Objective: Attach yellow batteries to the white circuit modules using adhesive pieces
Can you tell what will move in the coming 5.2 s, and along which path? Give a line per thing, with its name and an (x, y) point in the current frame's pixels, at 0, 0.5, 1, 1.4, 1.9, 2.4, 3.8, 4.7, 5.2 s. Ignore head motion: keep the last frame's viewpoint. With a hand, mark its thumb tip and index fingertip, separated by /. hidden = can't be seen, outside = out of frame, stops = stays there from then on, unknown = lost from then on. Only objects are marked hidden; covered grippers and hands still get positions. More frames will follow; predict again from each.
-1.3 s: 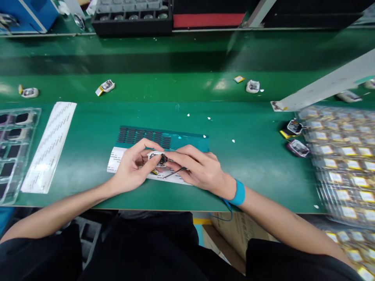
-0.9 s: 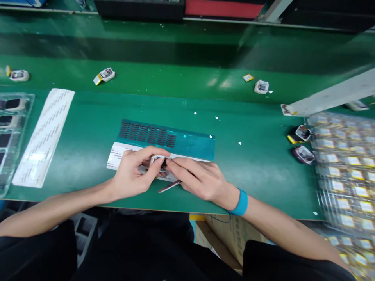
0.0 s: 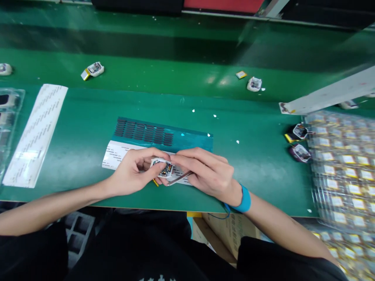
white circuit module with yellow battery: (162, 168) (161, 164) (160, 164) (159, 161) (161, 161) (160, 160) (162, 167) (170, 170) (171, 168)
metal tweezers: (179, 178) (175, 179) (179, 170) (193, 160) (183, 182) (173, 187) hidden (236, 167) (231, 164)
left hand: (172, 167)/(171, 164) (170, 164)/(171, 162) (167, 162)/(170, 160) (166, 159)/(165, 152) (165, 158)/(164, 152) (167, 162)/(163, 156) (166, 169)/(167, 165) (168, 169)/(178, 167) (169, 167)/(179, 161)
right hand: (177, 165)/(167, 161) (182, 164)/(171, 156) (191, 149)/(175, 144) (206, 137)/(183, 125) (183, 162)/(171, 155) (177, 165)/(162, 152) (165, 166)/(172, 170) (223, 161)/(213, 164) (220, 158)/(211, 163)

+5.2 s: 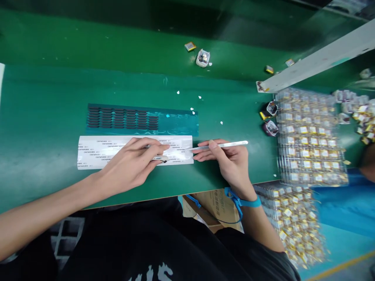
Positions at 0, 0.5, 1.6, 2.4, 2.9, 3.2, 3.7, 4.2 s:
white circuit module with yellow battery: (159, 158) (160, 157) (149, 146) (152, 148) (151, 148) (150, 147) (135, 126) (146, 134)
metal tweezers: (217, 146) (216, 145) (193, 126) (186, 126) (188, 127) (189, 129) (192, 111) (183, 113)
left hand: (157, 157)/(166, 149) (157, 156)/(165, 150) (159, 158)/(160, 134) (160, 158)/(160, 135) (160, 159)/(160, 136) (155, 152)/(159, 136) (138, 129)/(141, 121) (146, 133)/(152, 132)
right hand: (207, 141)/(198, 147) (206, 143)/(196, 146) (179, 121)/(163, 135) (170, 122)/(163, 138) (171, 123)/(161, 140) (169, 127)/(158, 142) (172, 115)/(164, 121) (168, 115)/(164, 123)

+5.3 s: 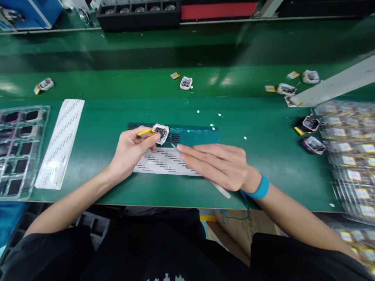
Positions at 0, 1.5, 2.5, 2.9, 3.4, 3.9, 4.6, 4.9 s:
white circuit module with yellow battery: (160, 133) (164, 137) (166, 135) (135, 90) (117, 87) stops
white circuit module with yellow battery: (186, 83) (186, 83) (186, 83) (186, 83) (186, 83) (160, 88) (173, 157) (173, 157)
metal tweezers: (206, 176) (200, 175) (204, 171) (208, 164) (209, 164) (222, 169) (199, 166) (197, 170)
left hand: (166, 138)/(157, 142) (168, 142)/(162, 143) (171, 140)/(162, 143) (137, 98)/(131, 89) (157, 79)/(159, 71) (154, 92)/(148, 88) (177, 155)/(177, 153) (177, 155)/(175, 153)
right hand: (190, 163)/(177, 160) (185, 166)/(173, 162) (187, 161)/(175, 156) (193, 153)/(182, 149) (193, 154)/(184, 148) (202, 159)/(190, 151) (186, 158)/(181, 154) (191, 159)/(179, 158)

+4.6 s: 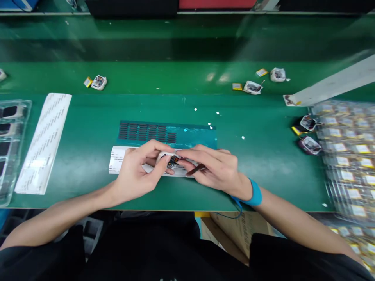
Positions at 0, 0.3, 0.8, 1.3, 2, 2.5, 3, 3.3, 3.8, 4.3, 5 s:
white circuit module with yellow battery: (168, 160) (168, 160) (166, 165) (170, 167) (169, 168) (170, 165) (170, 164) (169, 163) (172, 164) (174, 167) (175, 165)
metal tweezers: (196, 169) (194, 173) (182, 175) (192, 172) (219, 123) (193, 179) (184, 187) (189, 179) (202, 152) (253, 151) (241, 168)
left hand: (173, 157)/(172, 155) (172, 157)/(170, 154) (172, 159)/(171, 160) (174, 163)/(177, 165) (174, 164)/(175, 163) (174, 161)/(170, 159) (174, 163)/(170, 162) (170, 162)/(169, 164) (174, 165)/(173, 163) (174, 166)/(179, 166) (173, 164)/(179, 164)
right hand: (182, 160)/(177, 156) (187, 160)/(175, 160) (181, 165)/(172, 167) (190, 159)/(178, 162) (219, 121)/(208, 109) (190, 164)/(176, 160) (186, 170)/(176, 159) (185, 165)/(171, 161) (174, 163)/(172, 160) (251, 139)/(226, 153) (229, 166)/(222, 167)

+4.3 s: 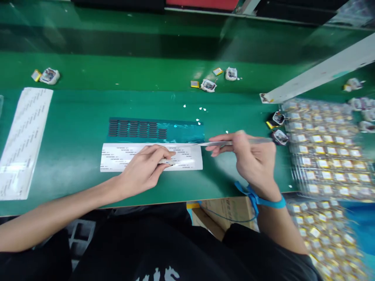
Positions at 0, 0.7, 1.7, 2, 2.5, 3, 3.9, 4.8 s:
white circuit module with yellow battery: (165, 162) (166, 160) (164, 150) (164, 150) (162, 154) (158, 141) (147, 124) (142, 132)
metal tweezers: (233, 143) (225, 158) (201, 137) (199, 137) (205, 147) (190, 130) (203, 135) (177, 169)
left hand: (165, 161)/(170, 161) (164, 159)/(170, 159) (168, 159)/(174, 141) (168, 160)/(175, 142) (165, 154)/(171, 146) (155, 138)/(159, 140) (147, 122)/(151, 125) (149, 134)/(131, 143)
right hand: (231, 132)/(211, 146) (215, 157)/(208, 159) (190, 134)/(183, 143) (188, 134)/(181, 142) (194, 145)/(181, 149) (180, 132)/(170, 130) (197, 134)/(189, 129) (168, 167)/(159, 166)

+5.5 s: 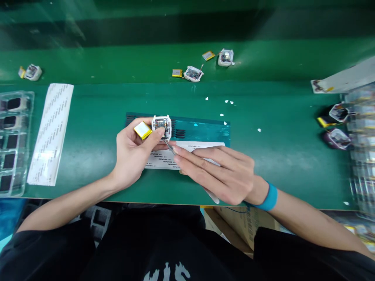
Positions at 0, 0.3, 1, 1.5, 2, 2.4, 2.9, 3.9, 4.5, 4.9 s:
white circuit module with yellow battery: (162, 128) (162, 128) (118, 64) (107, 67) stops
white circuit module with yellow battery: (193, 74) (193, 74) (193, 74) (192, 64) (195, 161) (183, 160) (175, 158) (182, 158) (180, 153) (179, 157)
metal tweezers: (193, 173) (201, 170) (213, 150) (218, 157) (218, 184) (213, 177) (213, 168) (208, 166) (201, 173) (197, 183)
left hand: (171, 128)/(157, 128) (170, 128)/(160, 118) (127, 58)/(119, 54) (177, 76)/(177, 68) (188, 156)/(195, 151) (185, 155)/(186, 149) (178, 154)/(185, 151) (183, 155)/(180, 148) (182, 154)/(177, 147) (182, 157)/(176, 158)
right hand: (185, 169)/(176, 162) (192, 165)/(181, 157) (207, 145)/(194, 139) (210, 142)/(190, 131) (203, 163)/(191, 160) (197, 153)/(188, 154) (195, 150)/(182, 153) (199, 146)/(182, 139) (192, 158)/(179, 147) (192, 165)/(178, 148)

